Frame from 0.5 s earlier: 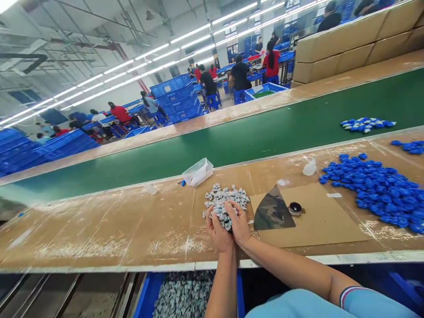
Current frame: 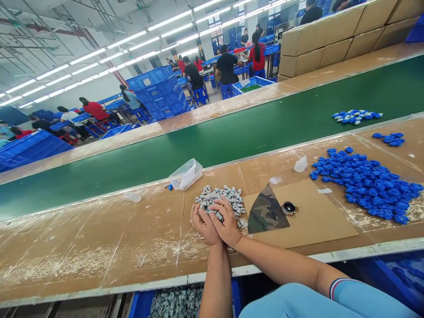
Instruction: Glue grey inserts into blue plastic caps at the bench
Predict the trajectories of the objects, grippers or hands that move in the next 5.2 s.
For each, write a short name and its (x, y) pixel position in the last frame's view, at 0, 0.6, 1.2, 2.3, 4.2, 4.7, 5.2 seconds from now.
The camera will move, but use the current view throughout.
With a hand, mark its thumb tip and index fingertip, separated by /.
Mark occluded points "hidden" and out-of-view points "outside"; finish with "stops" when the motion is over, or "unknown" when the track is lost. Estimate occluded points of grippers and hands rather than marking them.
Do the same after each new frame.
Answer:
handful of grey inserts: hidden hidden hidden hidden outside (179, 264) (193, 213)
right hand: (212, 213)/(208, 210) (220, 229)/(217, 210) (231, 242)/(226, 219) (249, 242)/(244, 228) outside (172, 267)/(169, 261) (193, 215)/(190, 210)

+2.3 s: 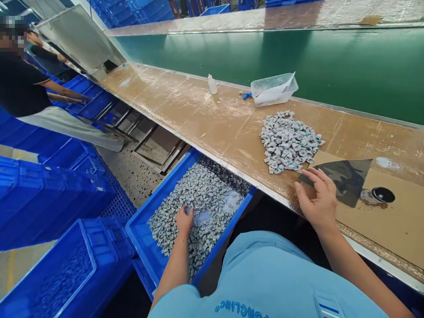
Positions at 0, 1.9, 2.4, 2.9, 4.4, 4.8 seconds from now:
handful of grey inserts: hidden (201, 210) (230, 150) (260, 126) hidden hidden
left hand: (191, 208)/(187, 207) (191, 208)/(195, 204) (219, 148)/(223, 145) unknown
right hand: (297, 183)/(301, 171) (195, 205)/(195, 202) (226, 147)/(226, 143) (259, 126)/(257, 121) outside/(419, 242) outside/(417, 242)

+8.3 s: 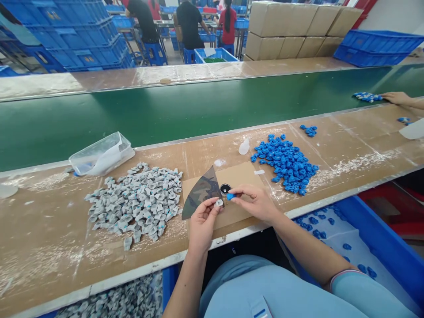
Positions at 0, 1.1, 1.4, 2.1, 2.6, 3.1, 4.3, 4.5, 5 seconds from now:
grey insert: (219, 203) (224, 214) (223, 214) (198, 165) (197, 161) stops
blue plastic cap: (231, 196) (229, 212) (228, 210) (203, 163) stops
blue plastic cap: hidden hidden hidden (274, 184) (271, 182) (246, 190) (231, 187) (232, 187) (227, 204)
left hand: (221, 206)/(217, 199) (225, 215)/(219, 207) (226, 214)/(219, 206) (198, 168)/(199, 165) (180, 176)/(185, 173) (217, 204)/(212, 201) (220, 205)/(216, 200) (217, 204)/(217, 200) (226, 209)/(223, 206)
right hand: (231, 198)/(226, 194) (230, 215)/(224, 211) (230, 214)/(223, 209) (270, 183)/(266, 182) (268, 183)/(264, 181) (243, 196)/(236, 187) (233, 188)/(226, 185) (234, 190)/(227, 187) (228, 206)/(222, 203)

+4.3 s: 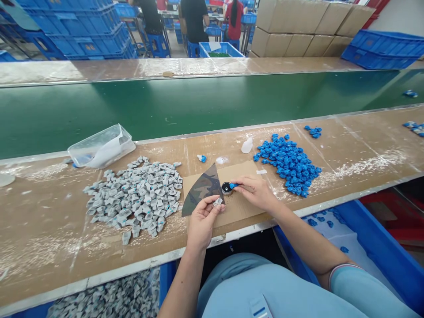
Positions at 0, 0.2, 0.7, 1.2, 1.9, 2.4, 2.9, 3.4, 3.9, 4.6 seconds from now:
grey insert: (218, 201) (219, 201) (223, 205) (225, 207) (198, 164) stops
blue plastic cap: (233, 185) (235, 186) (229, 203) (229, 204) (203, 162) stops
grey insert: hidden hidden hidden hidden hidden hidden hidden (199, 198) (210, 203) (219, 210)
blue plastic cap: hidden hidden hidden hidden (265, 164) (260, 176) (241, 184) (233, 185) (232, 186) (225, 208)
left hand: (221, 204)/(218, 198) (218, 203)/(218, 199) (227, 208)/(224, 204) (228, 208)/(225, 206) (198, 169)/(197, 164) (179, 191)/(183, 185) (181, 188)/(184, 192) (196, 195)/(197, 193) (216, 205)/(212, 197) (223, 212)/(218, 202)
right hand: (235, 187)/(228, 184) (236, 189)/(229, 186) (229, 205)/(224, 202) (228, 209)/(224, 205) (263, 166)/(260, 162) (254, 179)/(253, 173) (243, 185)/(237, 182) (235, 187)/(228, 184) (234, 187)/(226, 184) (227, 208)/(219, 208)

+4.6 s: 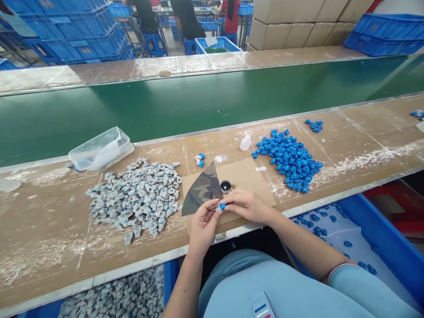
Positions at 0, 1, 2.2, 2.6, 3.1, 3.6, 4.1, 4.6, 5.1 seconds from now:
grey insert: (218, 208) (200, 168) stops
blue plastic cap: (223, 207) (205, 167) stops
grey insert: hidden hidden hidden (183, 183) (212, 202) (214, 202) (218, 207) (222, 211) (221, 209)
blue plastic cap: hidden (255, 155) (253, 167) (233, 183) (231, 184) (234, 186) (223, 204) (226, 208) (226, 207)
left hand: (222, 210)/(217, 201) (202, 173)/(197, 169) (178, 179)/(183, 178) (185, 186)/(186, 182) (211, 200)/(207, 198) (214, 204)/(211, 201) (222, 209)/(218, 204) (226, 211)/(223, 208) (225, 210)/(222, 207)
right hand: (225, 207)/(218, 207) (257, 158)/(250, 154) (250, 169)/(246, 167) (234, 185)/(227, 182) (233, 185)/(224, 182) (235, 189)/(228, 185) (224, 207)/(218, 203) (228, 209)/(222, 207) (226, 210)/(220, 206)

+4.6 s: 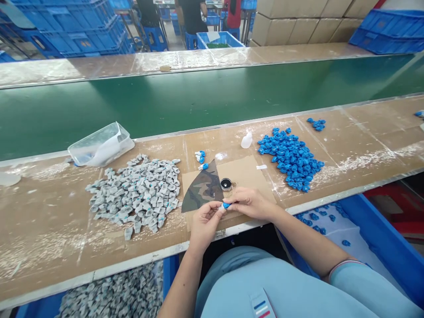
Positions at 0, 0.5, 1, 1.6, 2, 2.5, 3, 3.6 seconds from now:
grey insert: (222, 208) (222, 207) (200, 178) (204, 170) stops
blue plastic cap: (227, 206) (226, 204) (204, 174) (209, 169) stops
grey insert: hidden hidden hidden hidden hidden (178, 180) (202, 196) (218, 201)
blue plastic cap: hidden hidden hidden (270, 162) (266, 166) (233, 182) (231, 182) (226, 197)
left hand: (226, 209)/(223, 205) (226, 208)/(222, 205) (205, 178)/(200, 177) (170, 183)/(172, 182) (182, 184)/(180, 183) (181, 182)/(178, 175) (205, 194)/(202, 193) (218, 205)/(216, 196)
right hand: (228, 207)/(222, 204) (226, 208)/(220, 203) (275, 161)/(271, 159) (271, 165)/(267, 165) (264, 169)/(259, 167) (235, 183)/(229, 181) (232, 184)/(225, 182) (229, 199)/(223, 195)

